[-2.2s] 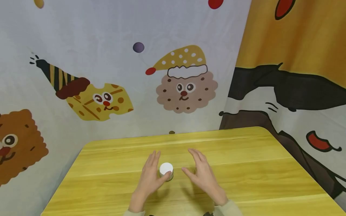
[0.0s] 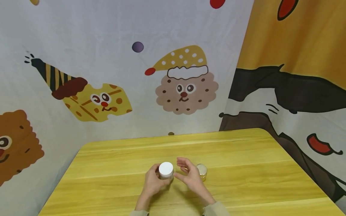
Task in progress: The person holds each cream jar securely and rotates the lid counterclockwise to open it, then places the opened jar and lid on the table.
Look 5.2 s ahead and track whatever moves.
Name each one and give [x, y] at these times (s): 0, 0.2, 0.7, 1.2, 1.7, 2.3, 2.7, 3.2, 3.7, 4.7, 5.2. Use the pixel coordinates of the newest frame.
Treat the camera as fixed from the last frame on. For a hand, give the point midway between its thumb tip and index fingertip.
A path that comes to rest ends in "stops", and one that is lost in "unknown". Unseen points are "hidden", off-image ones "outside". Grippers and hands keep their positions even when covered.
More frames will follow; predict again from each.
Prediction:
clear glass cream jar: [167, 175] [168, 173] [173, 172] [176, 173] stops
white jar lid: [166, 169] [168, 166] [174, 164] [177, 165] stops
left hand: [168, 174] [170, 172] [175, 170] [178, 171] [180, 172] [178, 172] [179, 173] stops

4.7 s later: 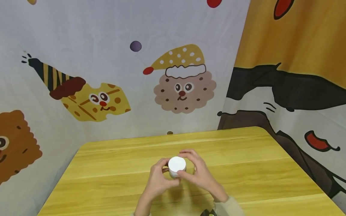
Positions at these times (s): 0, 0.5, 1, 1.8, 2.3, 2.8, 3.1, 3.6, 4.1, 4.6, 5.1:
clear glass cream jar: [176, 173] [175, 174] [176, 175] [175, 174] [176, 172] [172, 170] [167, 171] [159, 172] stops
white jar lid: [177, 164] [178, 165] [177, 165] [177, 165] [178, 161] [187, 160] [201, 158] [214, 162] [219, 163] [224, 167] [226, 172]
left hand: [179, 171] [179, 171] [180, 171] [180, 171] [179, 172] [174, 172] [169, 174] [161, 175] stops
right hand: [177, 165] [177, 166] [177, 166] [176, 166] [179, 161] [190, 161] [202, 156] [215, 162] [217, 163] [220, 165] [221, 171]

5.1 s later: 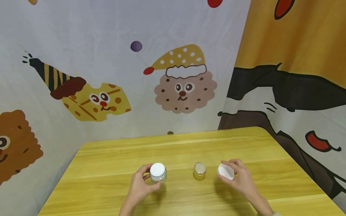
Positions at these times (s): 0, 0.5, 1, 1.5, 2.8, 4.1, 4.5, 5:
clear glass cream jar: [158, 173] [158, 173] [158, 174] [157, 174] [152, 181] [151, 185] stops
white jar lid: [226, 172] [226, 179] [225, 183] stops
left hand: [159, 175] [159, 176] [159, 176] [158, 176] [153, 184] stops
right hand: [221, 171] [221, 179] [220, 184] [220, 187] stops

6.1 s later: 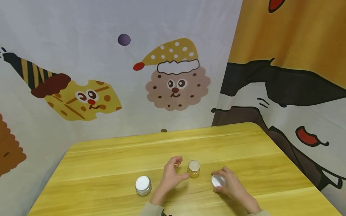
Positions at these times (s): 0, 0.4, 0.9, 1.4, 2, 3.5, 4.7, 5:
gold cream jar: [194, 172] [194, 172] [194, 171] [193, 171] [189, 167] [180, 162] [179, 164] [179, 164]
gold jar lid: [194, 166] [194, 166] [194, 166] [194, 166] [190, 162] [181, 155] stops
left hand: [187, 167] [192, 169] [194, 171] [195, 173] [191, 168] [182, 161] stops
right hand: [214, 183] [214, 183] [214, 183] [214, 183] [215, 183] [188, 155] [180, 158] [179, 155]

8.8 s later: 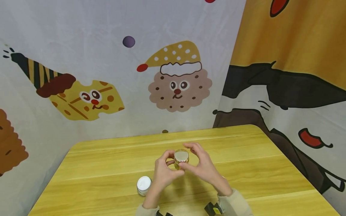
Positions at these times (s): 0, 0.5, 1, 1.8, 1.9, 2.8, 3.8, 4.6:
gold jar lid: [182, 157] [181, 156] [180, 156] [182, 156] [183, 156] [189, 150] [199, 152] [203, 153]
right hand: [182, 156] [182, 154] [182, 155] [182, 156] [182, 156] [191, 152] [200, 153] [202, 154]

